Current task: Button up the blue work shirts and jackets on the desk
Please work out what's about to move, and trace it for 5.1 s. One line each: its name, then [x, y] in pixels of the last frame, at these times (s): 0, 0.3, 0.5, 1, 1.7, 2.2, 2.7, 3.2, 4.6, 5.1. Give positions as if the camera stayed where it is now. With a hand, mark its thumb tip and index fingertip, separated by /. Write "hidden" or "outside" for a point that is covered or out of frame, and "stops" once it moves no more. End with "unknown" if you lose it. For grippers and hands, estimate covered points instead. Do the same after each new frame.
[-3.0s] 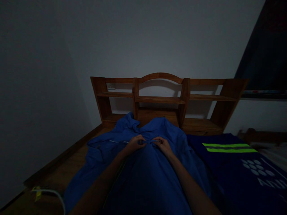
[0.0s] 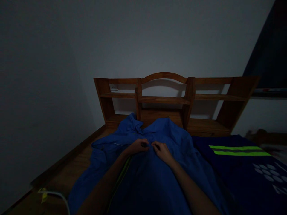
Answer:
left hand: [149, 148]/[149, 148] [150, 147]/[151, 145] [150, 147]/[151, 145] [149, 148]/[151, 146] [145, 137]/[149, 132] [159, 145]/[162, 144] [155, 144]/[158, 143] [157, 144]/[158, 143] [156, 146]/[159, 144] [157, 148]/[158, 147]
right hand: [154, 145]/[151, 145] [155, 147]/[152, 147] [155, 148]/[153, 148] [155, 147]/[152, 148] [164, 149]/[166, 149] [162, 148]/[163, 144] [162, 146]/[159, 145] stops

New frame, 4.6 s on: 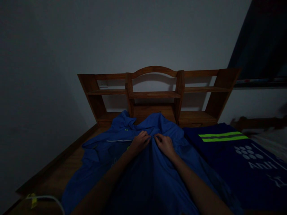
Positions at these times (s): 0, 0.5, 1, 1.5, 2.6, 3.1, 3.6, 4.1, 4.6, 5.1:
lighter blue work shirt: [146, 163] [145, 163] [145, 162] [145, 163] [145, 163] [142, 157] [144, 160] stops
left hand: [149, 140]/[152, 138] [150, 141]/[151, 140] [150, 141]/[152, 138] [149, 140]/[152, 138] [151, 139]/[149, 138] [135, 127]/[135, 129] [150, 138]/[154, 133] [149, 138]/[151, 137] stops

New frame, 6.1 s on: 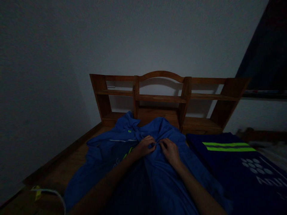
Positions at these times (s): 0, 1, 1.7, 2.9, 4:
left hand: [155, 146]/[157, 145] [155, 146]/[158, 144] [157, 146]/[157, 144] [145, 133]/[147, 131] [155, 144]/[158, 142]
right hand: [162, 143]/[159, 143] [161, 143]/[162, 145] [160, 143]/[162, 147] [165, 141]/[165, 139] [162, 143]/[158, 141]

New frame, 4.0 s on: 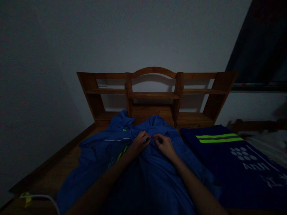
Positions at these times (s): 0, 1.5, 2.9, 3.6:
lighter blue work shirt: [141, 164] [140, 165] [140, 158] [138, 145]
left hand: [150, 141]/[152, 139] [149, 141]/[151, 139] [136, 130]/[137, 128] [133, 132]/[133, 128]
right hand: [156, 140]/[152, 137] [156, 139]/[153, 138] [153, 145]/[154, 130] [155, 150]/[153, 144]

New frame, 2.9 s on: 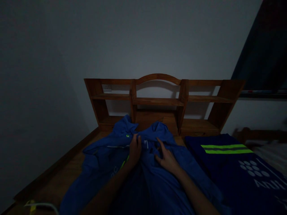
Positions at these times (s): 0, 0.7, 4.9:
lighter blue work shirt: [143, 169] [142, 156] [98, 139]
right hand: [158, 155]/[159, 139] [159, 160]/[156, 153] [183, 174]/[179, 179]

